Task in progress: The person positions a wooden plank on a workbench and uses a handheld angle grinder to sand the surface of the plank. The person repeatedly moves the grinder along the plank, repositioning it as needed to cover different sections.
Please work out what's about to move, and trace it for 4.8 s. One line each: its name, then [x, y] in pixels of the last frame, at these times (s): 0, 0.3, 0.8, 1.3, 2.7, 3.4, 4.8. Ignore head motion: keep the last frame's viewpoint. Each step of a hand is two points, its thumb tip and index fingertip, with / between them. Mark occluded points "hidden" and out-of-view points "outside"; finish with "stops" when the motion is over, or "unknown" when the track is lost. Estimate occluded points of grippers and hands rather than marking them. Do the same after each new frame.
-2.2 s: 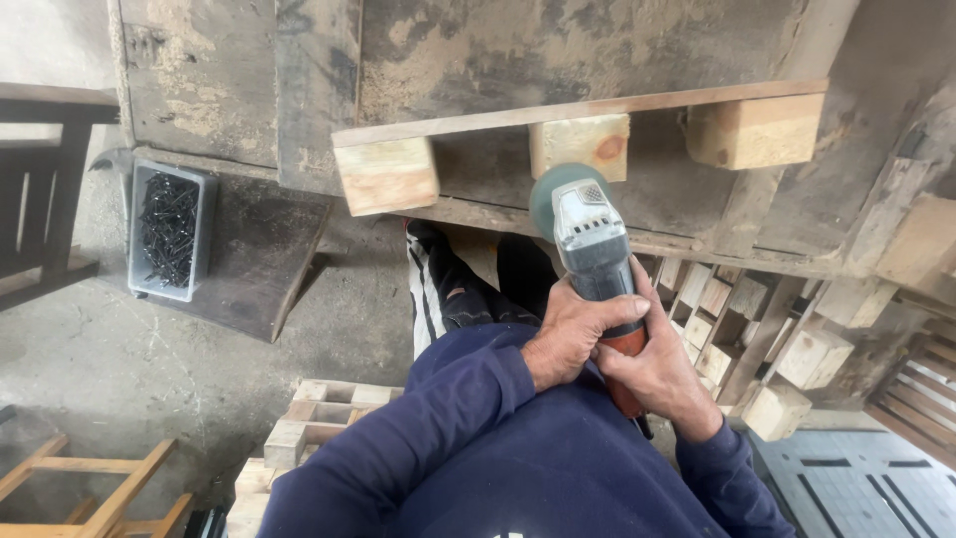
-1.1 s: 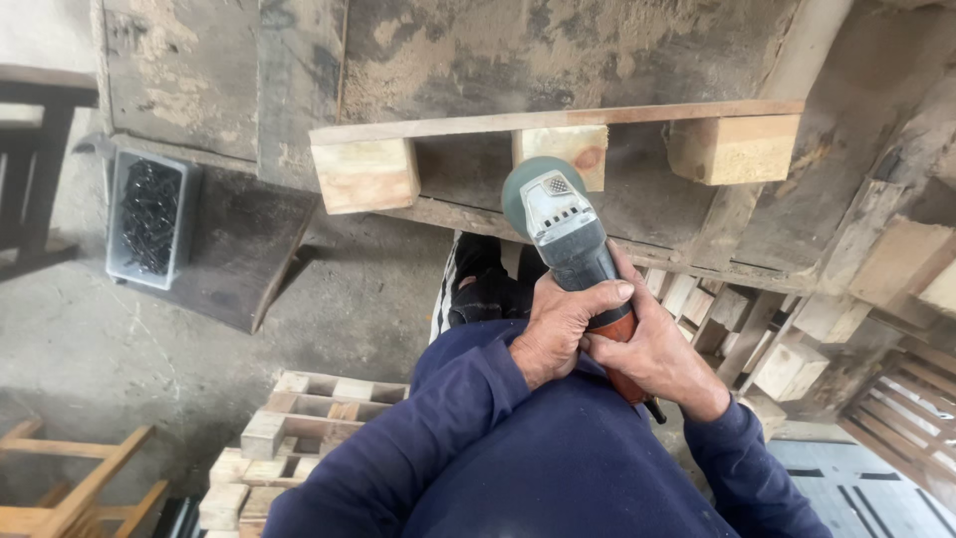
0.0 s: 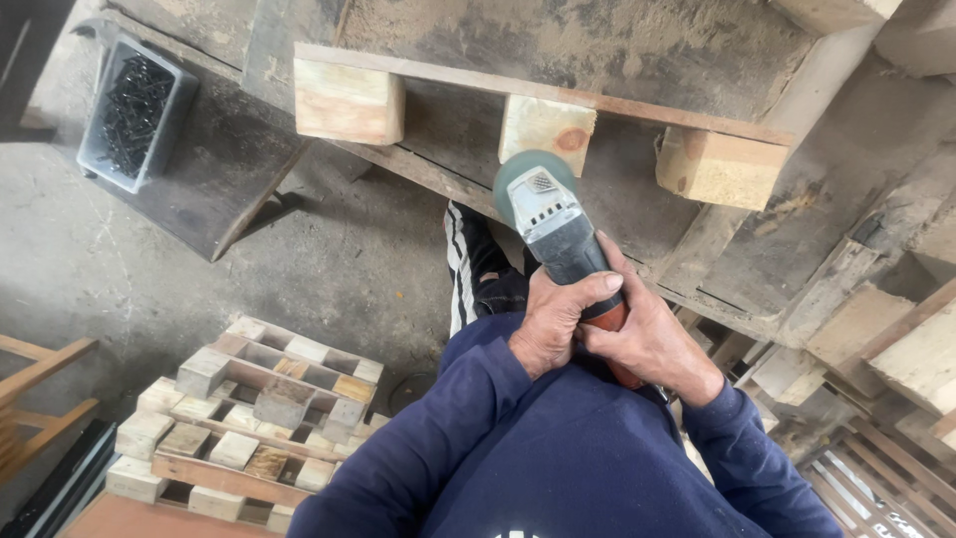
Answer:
angle grinder with orange and black body: [568, 248] [597, 254] [615, 218] [619, 207] [583, 191] [579, 215] [592, 204]
left hand: [610, 279]/[603, 255] [640, 284]/[632, 260] [656, 254]/[653, 234] [658, 248]/[654, 231] [622, 230]/[622, 217] [614, 249]/[612, 235] [627, 233]/[629, 216]
right hand: [586, 335]/[604, 230] [610, 338]/[633, 239] [622, 314]/[658, 212] [623, 308]/[662, 206] [581, 286]/[627, 190] [570, 299]/[621, 199] [588, 288]/[636, 190]

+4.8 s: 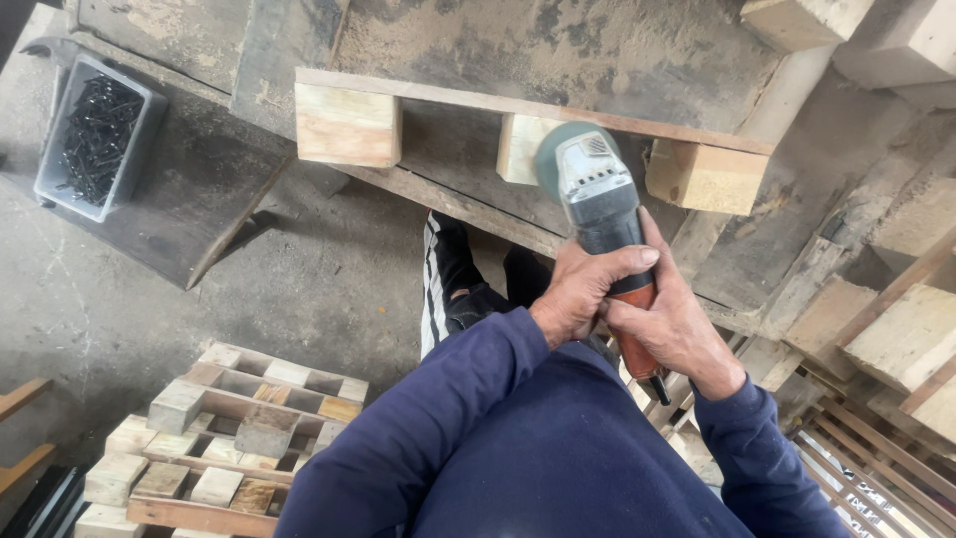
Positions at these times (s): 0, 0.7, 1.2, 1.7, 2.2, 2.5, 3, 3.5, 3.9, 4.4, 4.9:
angle grinder with orange and black body: [606, 224] [593, 250] [628, 258] [577, 227] [630, 237] [671, 247] [639, 248] [621, 283] [618, 294] [621, 296] [623, 267]
left hand: [644, 252]/[640, 234] [630, 280]/[625, 259] [662, 292]/[661, 267] [614, 256]/[614, 237] [664, 269]/[662, 253] [704, 283]/[697, 262] [674, 281]/[667, 263] [660, 318]/[649, 291] [656, 334]/[640, 305] [660, 330]/[642, 300] [665, 297]/[650, 272]
right hand: [610, 307]/[647, 209] [602, 335]/[629, 233] [622, 339]/[663, 242] [587, 316]/[614, 209] [627, 322]/[671, 226] [652, 323]/[710, 237] [634, 329]/[675, 237] [620, 359]/[656, 273] [612, 378]/[649, 289] [621, 377]/[652, 284] [629, 347]/[656, 251]

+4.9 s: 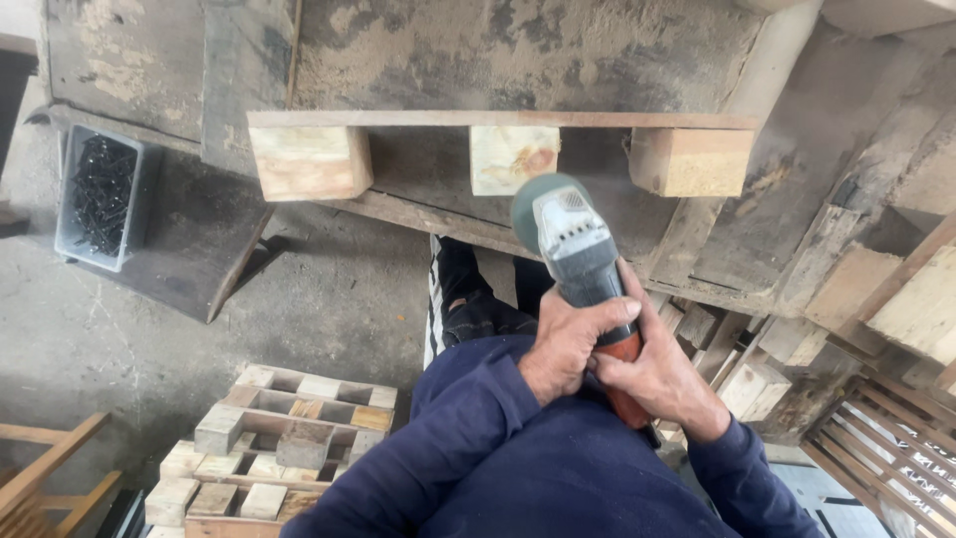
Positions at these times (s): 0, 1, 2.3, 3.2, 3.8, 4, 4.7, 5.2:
angle grinder with orange and black body: [586, 273] [653, 192] [603, 182] [743, 205] [799, 209] [807, 210] [732, 219] [731, 250]
left hand: [629, 303]/[618, 275] [702, 218]/[692, 205] [650, 204]/[641, 191] [794, 232]/[774, 216] [842, 239]/[824, 228] [849, 238]/[835, 230] [774, 253]/[752, 243] [780, 278]/[758, 260]
right hand: [595, 359]/[620, 252] [666, 279]/[692, 174] [636, 276]/[644, 159] [759, 289]/[783, 191] [797, 287]/[837, 200] [797, 283]/[845, 205] [734, 299]/[769, 215] [735, 327]/[764, 236]

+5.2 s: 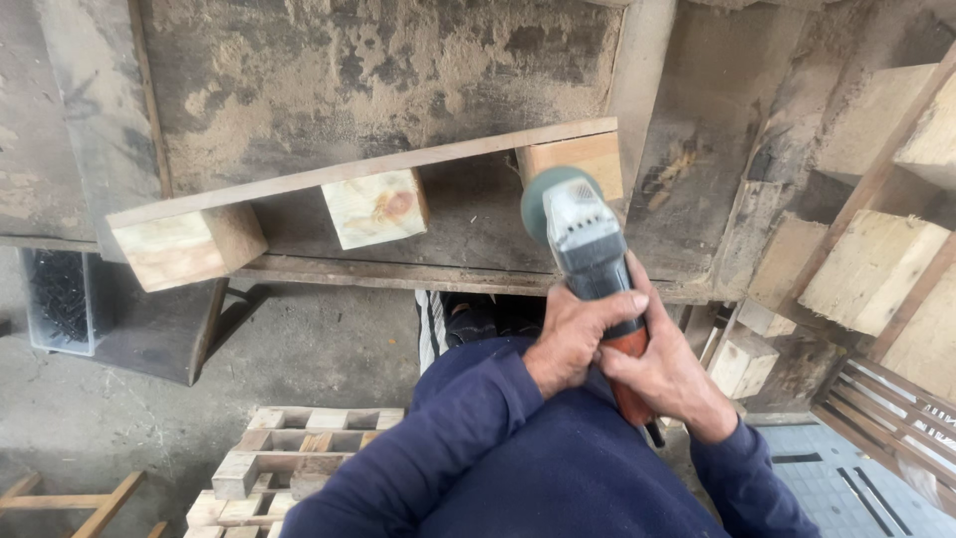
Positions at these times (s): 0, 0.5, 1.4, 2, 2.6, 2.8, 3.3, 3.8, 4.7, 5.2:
angle grinder with orange and black body: [596, 269] [612, 292] [638, 304] [681, 298] [657, 283] [650, 308] [635, 273] [616, 251] [598, 244] [643, 270]
left hand: [640, 295]/[633, 272] [657, 316]/[647, 290] [672, 338]/[660, 302] [724, 336]/[712, 300] [699, 323]/[693, 306] [697, 328]/[686, 300] [676, 303]/[666, 276] [658, 283]/[651, 262] [640, 272]/[636, 256] [685, 291]/[680, 273]
right hand: [601, 352]/[631, 248] [618, 372]/[648, 265] [641, 386]/[673, 285] [677, 377]/[722, 284] [665, 376]/[697, 276] [653, 384]/[690, 278] [641, 359]/[678, 254] [624, 342]/[656, 236] [614, 336]/[642, 227] [642, 348]/[680, 244]

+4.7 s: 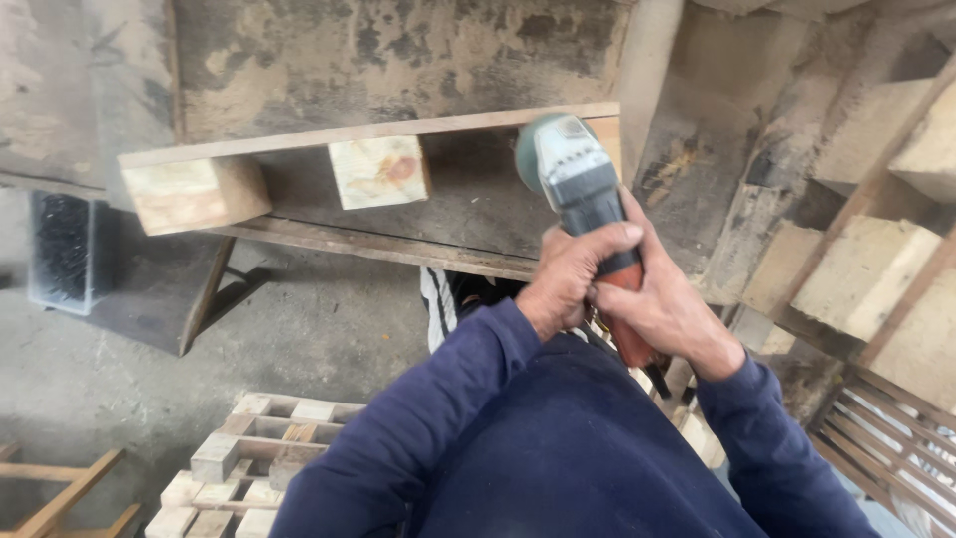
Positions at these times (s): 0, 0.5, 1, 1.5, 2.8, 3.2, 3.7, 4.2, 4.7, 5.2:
angle grinder with orange and black body: [587, 205] [631, 233] [641, 231] [636, 207] [626, 197] [613, 196] [598, 208] [604, 236] [631, 261] [560, 265]
left hand: [628, 232]/[625, 222] [671, 252]/[668, 239] [684, 249]/[677, 239] [677, 241]/[668, 229] [661, 231]/[662, 228] [647, 225]/[649, 218] [636, 237]/[636, 223] [644, 251]/[644, 243] [664, 296]/[665, 284] [600, 296]/[595, 275]
right hand: [599, 294]/[631, 189] [628, 308]/[668, 208] [639, 304]/[683, 201] [640, 291]/[679, 193] [626, 291]/[667, 194] [615, 286]/[656, 188] [604, 295]/[639, 190] [602, 310]/[640, 202] [618, 340]/[665, 251] [572, 350]/[600, 251]

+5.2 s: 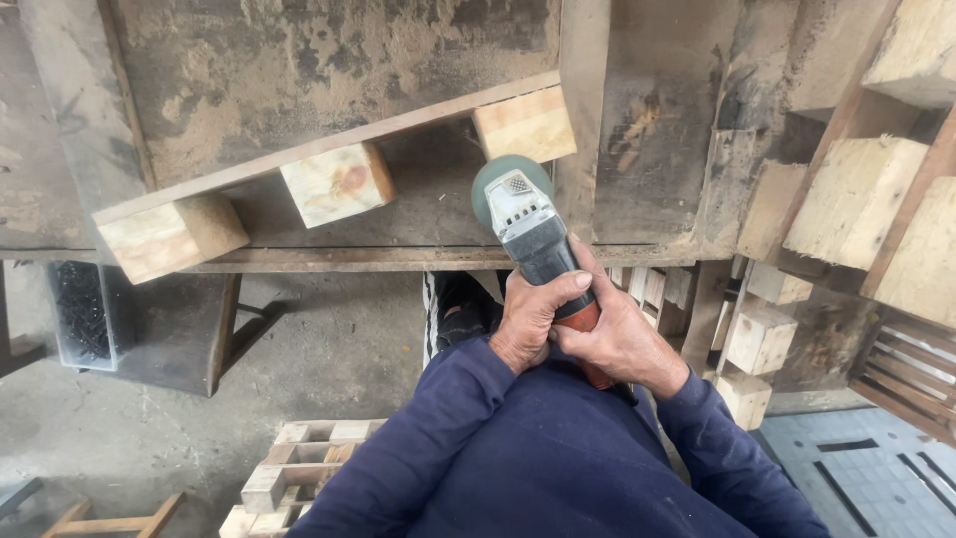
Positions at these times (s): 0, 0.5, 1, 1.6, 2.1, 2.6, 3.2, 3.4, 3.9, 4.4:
angle grinder with orange and black body: [539, 250] [615, 236] [628, 233] [623, 161] [638, 211] [633, 234] [600, 172] [572, 216] [445, 266] [386, 241]
left hand: [581, 274]/[578, 255] [656, 264]/[647, 242] [670, 256]/[659, 240] [667, 179]/[660, 175] [681, 239]/[671, 228] [673, 257]/[667, 246] [640, 194]/[638, 195] [602, 242]/[605, 232] [465, 298]/[482, 279] [411, 263]/[431, 242]
right hand: [560, 332]/[578, 231] [617, 316]/[651, 221] [631, 307]/[661, 215] [635, 242]/[658, 137] [641, 292]/[674, 199] [639, 315]/[671, 221] [602, 258]/[640, 148] [558, 296]/[607, 201] [428, 350]/[481, 254] [388, 323]/[415, 215]

